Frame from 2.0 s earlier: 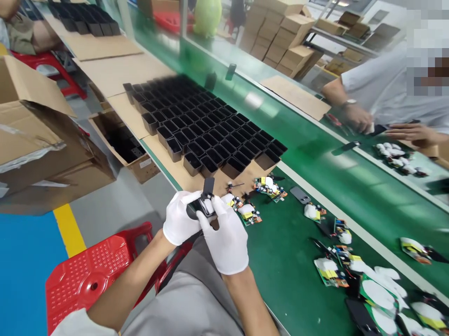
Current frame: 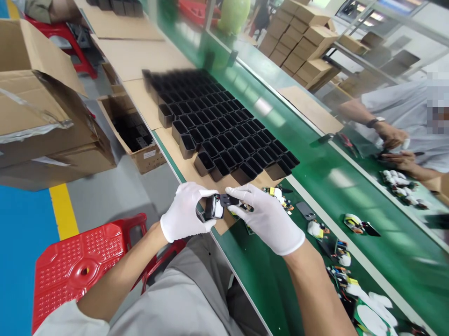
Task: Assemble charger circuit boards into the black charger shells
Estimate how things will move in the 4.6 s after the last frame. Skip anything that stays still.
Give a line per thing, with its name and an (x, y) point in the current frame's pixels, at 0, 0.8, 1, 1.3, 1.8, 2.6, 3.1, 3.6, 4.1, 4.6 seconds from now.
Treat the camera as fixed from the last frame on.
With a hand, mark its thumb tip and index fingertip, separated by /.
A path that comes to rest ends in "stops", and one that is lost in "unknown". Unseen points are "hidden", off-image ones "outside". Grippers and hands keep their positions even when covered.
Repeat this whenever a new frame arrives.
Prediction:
black charger shell: (210, 207) (210, 209) (209, 209) (206, 212) (208, 208) (260, 230) (248, 245) (318, 256) outside (402, 204)
charger circuit board with black plug cap: (218, 206) (216, 202) (215, 202) (213, 205) (216, 199) hidden hidden (343, 251) outside (408, 201)
left hand: (211, 216)/(217, 195) (223, 212)/(218, 197) (222, 211)/(217, 196) (219, 211)/(220, 196) (215, 205)/(217, 196) (230, 233)/(221, 196) (239, 243)/(236, 211) (253, 238)/(274, 215) (358, 222)/(365, 204) (330, 195)/(332, 180)
right hand: (231, 203)/(222, 190) (223, 209)/(221, 205) (222, 208)/(220, 205) (217, 209)/(219, 201) (215, 207)/(213, 198) (248, 221)/(235, 202) (242, 231)/(236, 226) (285, 226)/(281, 222) (435, 228)/(411, 228) (347, 272)/(333, 242)

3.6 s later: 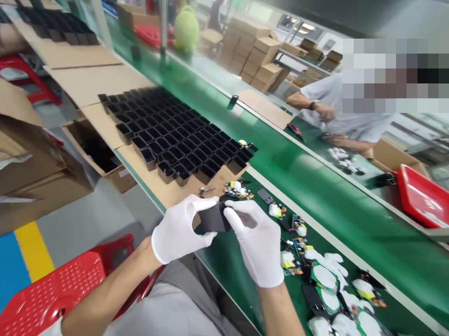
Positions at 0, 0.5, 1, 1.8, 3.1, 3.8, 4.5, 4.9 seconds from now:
black charger shell: (213, 219) (292, 179) (190, 99) stops
charger circuit board with black plug cap: (224, 211) (296, 177) (190, 95) stops
black charger shell: hidden hidden hidden (208, 179) (263, 270) (266, 282) (248, 274) (247, 282)
charger circuit board with black plug cap: (300, 227) (300, 227) (300, 227) (311, 231) (287, 275) (290, 283) (306, 294) (282, 290)
left hand: (209, 226)/(218, 201) (301, 194)/(304, 178) (279, 176)/(279, 164) (214, 183)/(207, 178) (259, 277)/(274, 261) (269, 294)/(284, 283) (247, 285)/(256, 259) (242, 288)/(264, 260)
right hand: (226, 208)/(226, 206) (344, 186)/(333, 190) (302, 238)/(288, 215) (305, 237)/(314, 237) (273, 268)/(273, 259) (277, 283)/(271, 264) (314, 299)/(287, 275) (271, 314)/(281, 273)

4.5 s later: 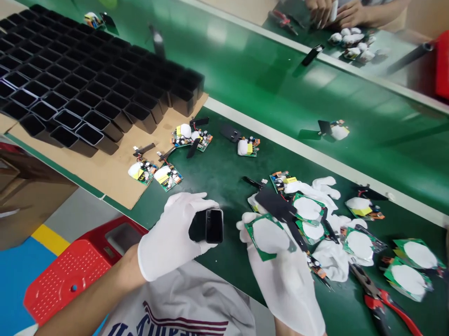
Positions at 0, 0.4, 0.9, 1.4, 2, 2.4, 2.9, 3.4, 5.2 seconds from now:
black charger shell: (210, 226) (207, 235) (205, 239) (204, 237) (91, 196) (83, 185) (87, 170) (67, 167) (117, 167)
charger circuit board with black plug cap: (269, 237) (229, 244) (221, 238) (218, 239) (97, 188) (83, 175) hidden hidden hidden
left hand: (213, 237)/(217, 207) (207, 240)/(224, 207) (214, 242)/(217, 247) (207, 241)/(208, 234) (118, 195)/(99, 185) (113, 178)/(91, 176) (77, 194)/(5, 171) (73, 189)/outside outside
right hand: (276, 242)/(254, 217) (214, 273)/(233, 220) (211, 249)/(221, 214) (209, 251)/(221, 213) (96, 197)/(83, 179) (82, 171)/(79, 158) (108, 161)/(103, 157) (86, 166)/(91, 153) (118, 168)/(112, 166)

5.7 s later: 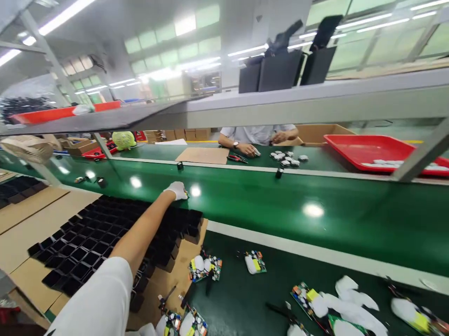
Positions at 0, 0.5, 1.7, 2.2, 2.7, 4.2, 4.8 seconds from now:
charger circuit board with black plug cap: hidden hidden (122, 329) outside outside outside outside
charger circuit board with black plug cap: (185, 194) (252, 271) (243, 261) stops
left hand: (195, 190)/(193, 185) (255, 320)/(254, 292) outside/(125, 322) outside outside outside outside

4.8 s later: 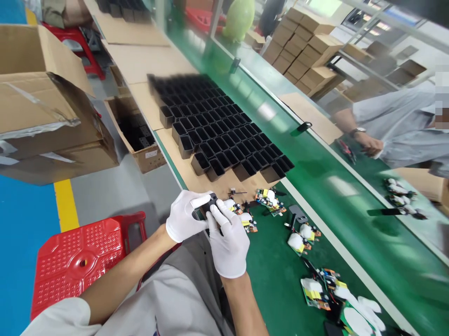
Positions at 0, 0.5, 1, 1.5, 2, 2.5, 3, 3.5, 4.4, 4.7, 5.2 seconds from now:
black charger shell: (203, 211) (208, 207) (214, 235) (261, 290) outside outside (291, 332) (287, 331) (277, 284) (279, 276) (287, 274)
charger circuit board with black plug cap: (211, 202) (214, 204) (223, 232) (275, 293) outside outside outside outside hidden hidden hidden
left hand: (208, 210)/(211, 198) (209, 211)/(207, 193) (219, 245)/(222, 217) (254, 302)/(277, 274) (281, 335)/(329, 333) outside outside/(310, 314) outside/(312, 322) (288, 312)/(302, 292) (295, 304)/(312, 280) (289, 276)/(297, 267)
right hand: (214, 213)/(213, 203) (214, 213)/(223, 203) (228, 249)/(234, 239) (357, 309)/(339, 315) outside (330, 328)/outside outside outside outside/(300, 330) (306, 331)/(296, 330) (307, 331)/(293, 331)

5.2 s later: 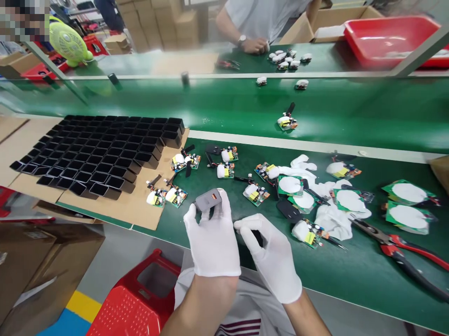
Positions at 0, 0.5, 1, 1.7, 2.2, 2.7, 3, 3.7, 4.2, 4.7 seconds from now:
black charger shell: (208, 200) (166, 221) (129, 214) (116, 212) (129, 212) (256, 110) (244, 111) (196, 117) stops
charger circuit board with black plug cap: hidden hidden (134, 211) (126, 200) (136, 203) (257, 102) (251, 103) (226, 108) (199, 113) (199, 113)
charger circuit board with black plug cap: (286, 122) (286, 122) (286, 122) (286, 122) (286, 122) (286, 122) (286, 122) (206, 107) (281, 220) (243, 217)
black charger shell: hidden hidden hidden hidden hidden hidden hidden (124, 159) (208, 211) (209, 217)
left hand: (203, 202)/(216, 187) (177, 220)/(176, 211) (140, 215)/(120, 215) (127, 212)/(115, 202) (141, 218)/(127, 206) (152, 212)/(143, 203) (154, 211)/(146, 202) (157, 153)/(149, 154) (221, 229)/(212, 211) (219, 228)/(208, 198)
right hand: (241, 224)/(237, 233) (243, 225)/(238, 231) (187, 228)/(183, 224) (126, 208)/(125, 204) (139, 209)/(132, 201) (255, 100)/(260, 102) (217, 109)/(227, 111) (187, 104)/(194, 102) (253, 220)/(253, 198) (226, 221)/(225, 190)

